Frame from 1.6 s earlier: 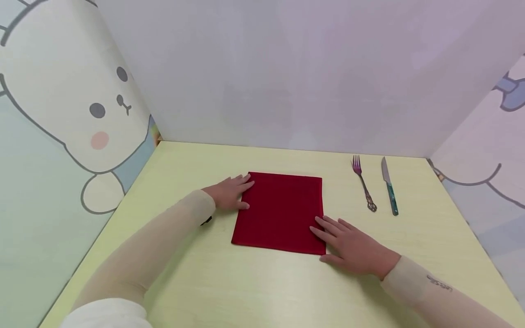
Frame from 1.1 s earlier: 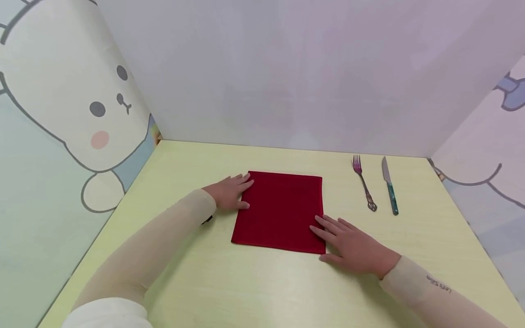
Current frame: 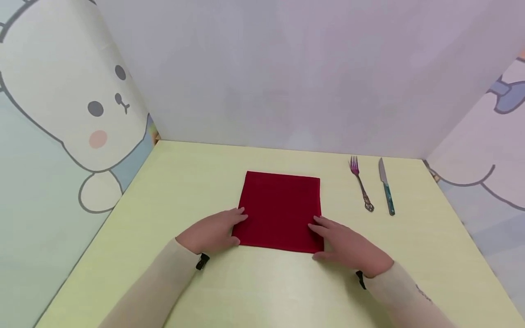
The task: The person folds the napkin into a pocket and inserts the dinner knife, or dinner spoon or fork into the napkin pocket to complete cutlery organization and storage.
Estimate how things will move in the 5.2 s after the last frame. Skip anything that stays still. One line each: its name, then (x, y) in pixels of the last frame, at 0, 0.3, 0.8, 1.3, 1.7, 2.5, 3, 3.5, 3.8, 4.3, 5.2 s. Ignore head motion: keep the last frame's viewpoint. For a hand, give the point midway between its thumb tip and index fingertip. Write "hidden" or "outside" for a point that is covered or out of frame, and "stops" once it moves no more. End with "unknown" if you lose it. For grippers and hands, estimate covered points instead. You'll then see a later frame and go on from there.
red cloth napkin: (280, 210) (280, 210) (280, 210) (280, 210) (281, 208) (281, 206) (280, 207) (280, 201) stops
left hand: (242, 231) (239, 236) (235, 238) (235, 233) (241, 224) (241, 226) (243, 221) (243, 201) (243, 202) (243, 196) (241, 196)
right hand: (314, 244) (315, 247) (316, 246) (313, 249) (311, 250) (319, 243) (320, 233) (323, 217) (320, 214) stops

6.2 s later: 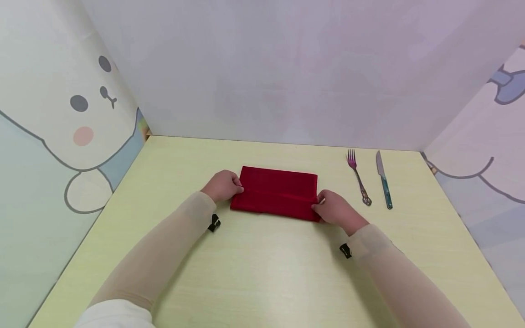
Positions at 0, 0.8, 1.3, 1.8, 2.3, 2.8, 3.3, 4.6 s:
left hand: (239, 191) (237, 193) (251, 222) (250, 230) (250, 229) (237, 189) (238, 164) (237, 178)

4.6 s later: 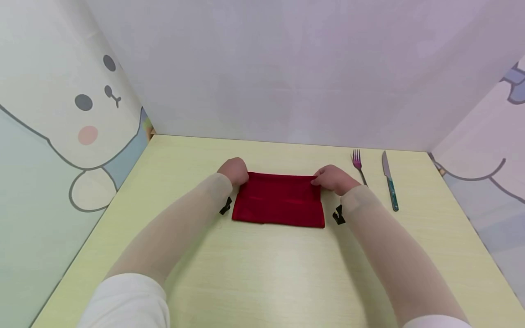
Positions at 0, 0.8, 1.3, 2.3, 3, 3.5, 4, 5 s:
left hand: (240, 178) (252, 177) (256, 169) (249, 179) (243, 195) (239, 193) (240, 191) (237, 187)
right hand: (314, 184) (316, 178) (319, 178) (313, 186) (308, 198) (311, 198) (308, 199) (316, 202)

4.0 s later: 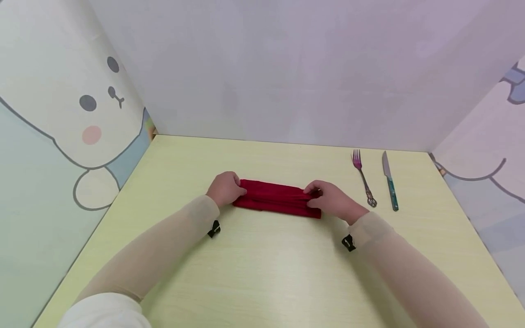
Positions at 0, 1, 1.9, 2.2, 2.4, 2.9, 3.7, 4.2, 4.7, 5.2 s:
red cloth napkin: (277, 199) (275, 201) (274, 201) (271, 202) (271, 202) (265, 207) stops
left hand: (240, 191) (238, 187) (238, 193) (237, 194) (237, 195) (257, 193) (270, 218) (262, 222) (255, 225) (249, 224)
right hand: (308, 198) (316, 202) (307, 203) (280, 212) (278, 218) (276, 223) (273, 219) (274, 223) (278, 226) (278, 222)

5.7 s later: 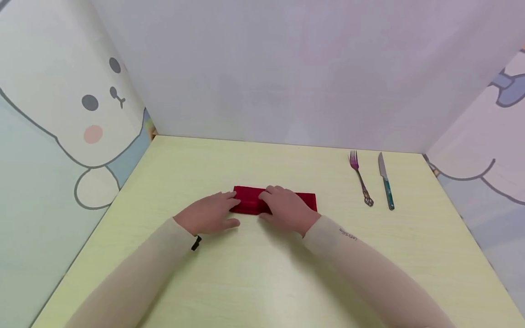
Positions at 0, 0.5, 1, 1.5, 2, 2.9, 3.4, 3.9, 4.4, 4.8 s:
red cloth napkin: (258, 200) (258, 200) (294, 200) (264, 206) (265, 207) (285, 195) (286, 196) (287, 194) (248, 191) (247, 190)
left hand: (237, 215) (239, 217) (239, 216) (238, 206) (240, 209) (238, 206) (237, 206) (237, 204) (235, 200) (236, 199)
right hand: (259, 211) (252, 210) (251, 211) (252, 196) (253, 197) (246, 218) (245, 225) (244, 224) (241, 216) (240, 216)

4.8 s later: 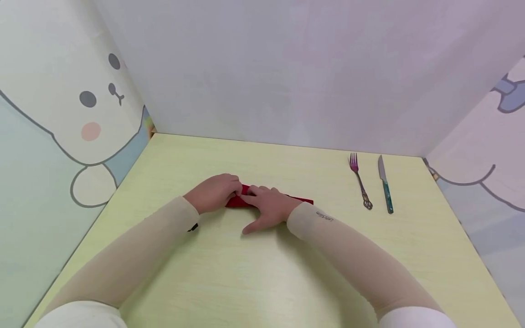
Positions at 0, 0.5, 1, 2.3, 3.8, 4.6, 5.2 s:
red cloth napkin: (245, 192) (244, 195) (246, 195) (265, 195) (273, 204) stops
left hand: (234, 199) (235, 199) (236, 200) (236, 202) (249, 217) (243, 207) (234, 212)
right hand: (238, 217) (239, 222) (242, 222) (255, 227) (291, 215) (298, 221) (302, 219)

